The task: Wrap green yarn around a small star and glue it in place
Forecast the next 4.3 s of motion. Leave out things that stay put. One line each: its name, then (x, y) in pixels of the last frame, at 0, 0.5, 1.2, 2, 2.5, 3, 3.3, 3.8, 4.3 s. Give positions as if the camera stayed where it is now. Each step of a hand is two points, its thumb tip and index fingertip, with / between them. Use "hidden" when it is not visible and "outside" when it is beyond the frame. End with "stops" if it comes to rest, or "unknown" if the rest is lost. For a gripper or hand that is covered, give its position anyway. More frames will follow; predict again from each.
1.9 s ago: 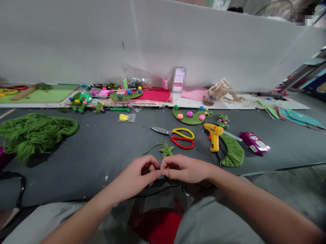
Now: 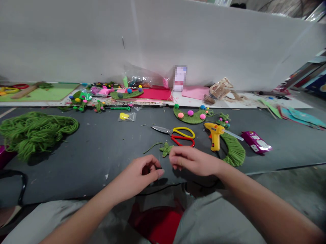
small green yarn-wrapped star: (166, 149) (166, 151) (171, 147) (159, 162) stops
short green yarn strand: (152, 146) (155, 145) (128, 144) (152, 150) (164, 158) (165, 156) (166, 155) (167, 154) (165, 147)
left hand: (165, 172)/(160, 173) (148, 150)/(147, 152) (118, 141)/(124, 139) (150, 152)/(151, 152) (157, 155)/(157, 157) (157, 155)/(157, 158) (155, 158)/(155, 159) (160, 170)/(152, 160) (158, 167)/(153, 161)
right hand: (170, 161)/(174, 167) (170, 160)/(172, 149) (176, 156)/(176, 145) (159, 161)/(155, 145) (161, 151)/(162, 155) (163, 158)/(165, 161) (167, 156)/(168, 159) (173, 146)/(174, 149) (173, 151)/(170, 150)

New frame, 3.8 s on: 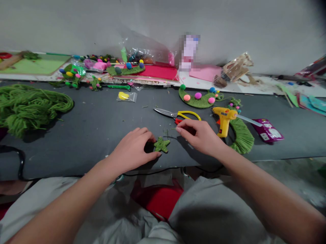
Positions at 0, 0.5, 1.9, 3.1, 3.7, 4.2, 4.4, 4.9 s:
small green yarn-wrapped star: (161, 145) (161, 143) (164, 136) (177, 144) (226, 105) stops
short green yarn strand: (171, 138) (169, 131) hidden hidden hidden hidden hidden (160, 153)
left hand: (162, 153)/(154, 144) (160, 150)/(155, 144) (159, 142)/(158, 134) (161, 154)/(162, 138) (162, 159)/(166, 156) (165, 161)/(173, 141) (168, 158)/(174, 151) (152, 149)/(147, 154)
right hand: (178, 130)/(178, 133) (177, 134)/(173, 134) (173, 131)/(175, 139) (187, 142)/(190, 150) (202, 119)/(195, 118) (173, 161)/(167, 158) (170, 157)/(165, 157) (171, 152)/(182, 155)

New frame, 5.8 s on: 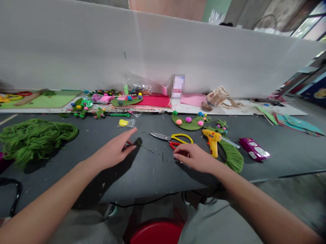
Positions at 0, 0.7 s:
left hand: (135, 145)/(137, 131) (148, 105)/(146, 101)
right hand: (175, 157)/(175, 159) (166, 170)/(163, 172)

